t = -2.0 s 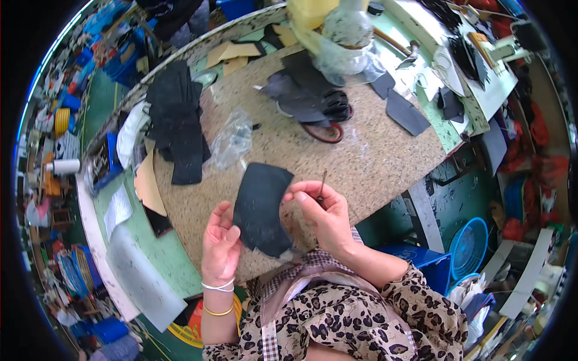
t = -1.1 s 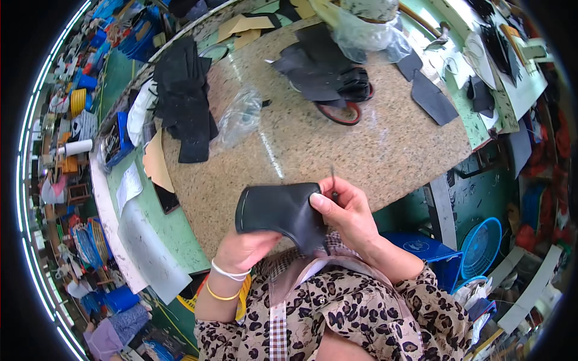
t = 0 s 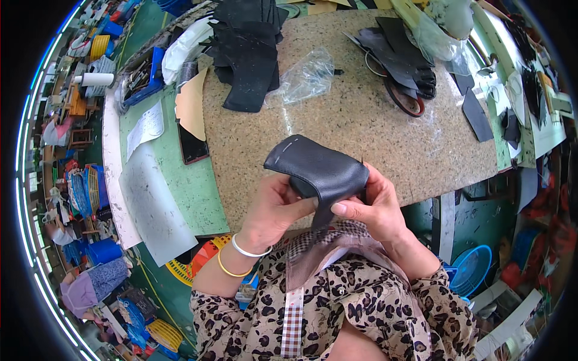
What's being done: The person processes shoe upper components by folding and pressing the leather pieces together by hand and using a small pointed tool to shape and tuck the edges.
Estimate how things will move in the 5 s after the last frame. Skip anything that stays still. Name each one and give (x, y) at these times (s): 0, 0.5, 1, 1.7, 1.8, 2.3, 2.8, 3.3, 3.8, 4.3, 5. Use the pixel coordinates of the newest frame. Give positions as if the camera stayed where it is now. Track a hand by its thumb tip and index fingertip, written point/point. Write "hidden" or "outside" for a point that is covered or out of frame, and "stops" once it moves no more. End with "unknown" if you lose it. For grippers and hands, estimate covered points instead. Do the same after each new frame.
black leather shoe upper: (321, 171) (301, 186) (309, 157) (311, 163) (310, 163) (308, 165) (307, 172) (312, 187) (304, 155) stops
small pointed awl: (363, 164) hidden hidden (366, 178) (363, 176) (356, 189) (352, 189) (349, 191) (345, 194) (341, 197) (355, 190)
left hand: (318, 200)/(315, 182) (312, 214)/(319, 188) (330, 180)/(323, 178) (332, 189)/(325, 184) (333, 187)/(326, 184) (333, 183)/(329, 179) (333, 187)/(329, 180) (331, 197)/(328, 182) (321, 174)/(318, 174) (319, 175)/(315, 179) (314, 190)/(311, 179)
right hand: (332, 208)/(334, 174) (332, 192)/(321, 190) (358, 198)/(354, 188) (353, 188)/(358, 185) (352, 187)/(358, 185) (358, 196)/(358, 166) (352, 194)/(356, 179) (346, 189)/(356, 179) (348, 206)/(342, 193) (336, 203)/(339, 197) (345, 207)/(344, 192)

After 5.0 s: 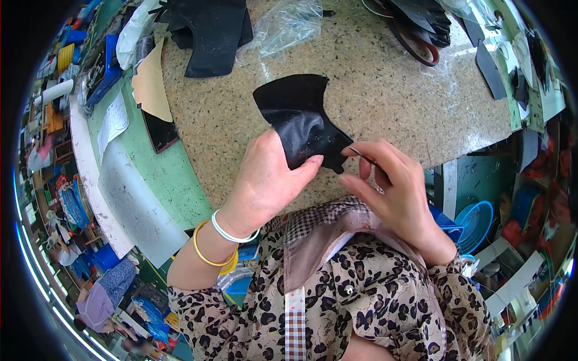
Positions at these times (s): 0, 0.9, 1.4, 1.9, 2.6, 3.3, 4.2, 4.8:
black leather shoe upper: (299, 122) (295, 118) (309, 110) (311, 104) (314, 103) (312, 101) (307, 105) (307, 106)
small pointed awl: (364, 157) (374, 141) (351, 148) (344, 152) (399, 143) (370, 146) (359, 139) (358, 139)
left hand: (313, 160)/(307, 145) (317, 161)/(314, 139) (305, 154)/(314, 130) (307, 152)/(309, 136) (298, 148)/(315, 123) (312, 154)/(310, 127) (322, 141)/(305, 133) (334, 135)/(298, 123)
right hand: (354, 179)/(351, 161) (333, 153)/(351, 133) (344, 155)/(358, 132) (350, 159)/(354, 149) (378, 149)/(386, 132) (356, 149)/(355, 135) (351, 150)/(359, 141) (349, 148)/(357, 142)

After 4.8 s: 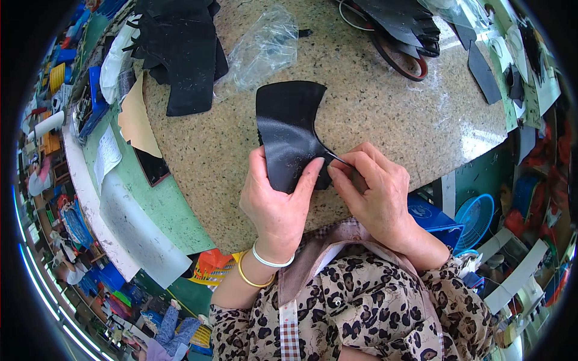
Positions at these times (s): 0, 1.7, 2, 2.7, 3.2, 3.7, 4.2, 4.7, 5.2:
black leather shoe upper: (289, 134) (281, 128) (282, 129) (274, 122) (270, 116) (293, 102) stops
small pointed awl: (343, 162) hidden hidden hidden (316, 147) (319, 145) (321, 142) (324, 145) (314, 133)
left hand: (318, 161)/(282, 151) (276, 176)/(288, 157) (288, 159)/(295, 141) (276, 160)/(281, 138) (268, 153)/(268, 132) (281, 136)/(277, 121) (282, 158)/(284, 145) (276, 152)/(270, 151) (252, 142)/(247, 132)
right hand: (334, 173)/(342, 167) (321, 162)/(325, 138) (318, 159)/(325, 137) (340, 198)/(325, 172) (330, 172)/(310, 155) (326, 162)/(316, 148) (323, 146)/(319, 131) (324, 151)/(319, 132) (315, 172)/(302, 135)

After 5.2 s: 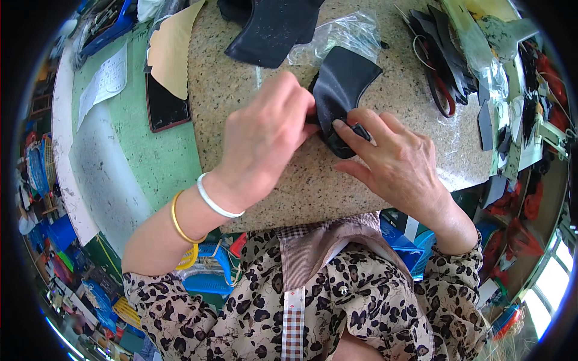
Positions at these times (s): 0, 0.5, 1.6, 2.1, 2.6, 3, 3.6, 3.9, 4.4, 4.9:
black leather shoe upper: (340, 97) (345, 90) (335, 99) (353, 79) (443, 37) stops
small pointed awl: (358, 129) (353, 130) (395, 143) (442, 216) (480, 331) (449, 239) (395, 154) (375, 157) hidden hidden
black leather shoe upper: (269, 32) (269, 32) (269, 32) (269, 32) (269, 11) (323, 144) (333, 138) (330, 137) (297, 129) (339, 142)
left hand: (303, 117)/(303, 105) (310, 122)/(338, 111) (294, 187)/(333, 131) (267, 74)/(272, 46) (247, 18)/outside (304, 128)/(311, 104) (331, 180)/(333, 172) (327, 173)/(328, 167) (280, 106)/(270, 90) (339, 103)/(335, 90)
right hand: (346, 165)/(347, 127) (351, 171)/(348, 135) (367, 143)/(376, 124) (399, 101)/(397, 84) (463, 349)/outside (419, 186)/(420, 170) (367, 155)/(371, 154) (338, 174)/(351, 148) (310, 139)/(313, 124) (349, 137)/(351, 134)

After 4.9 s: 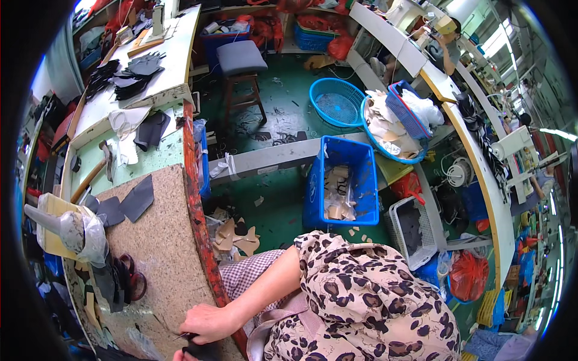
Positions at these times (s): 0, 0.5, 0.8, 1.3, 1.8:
black leather shoe upper: (201, 348) (196, 346) (198, 352) (193, 351) outside
left hand: (179, 356)/(175, 355) (220, 343)/(191, 335) (204, 351)/(191, 345) (200, 353)/(188, 352) outside/(204, 358)
right hand: (197, 339)/(196, 333) (201, 330)/(203, 325) (203, 332)/(210, 324) (198, 326)/(192, 320) (204, 344)/(182, 351)

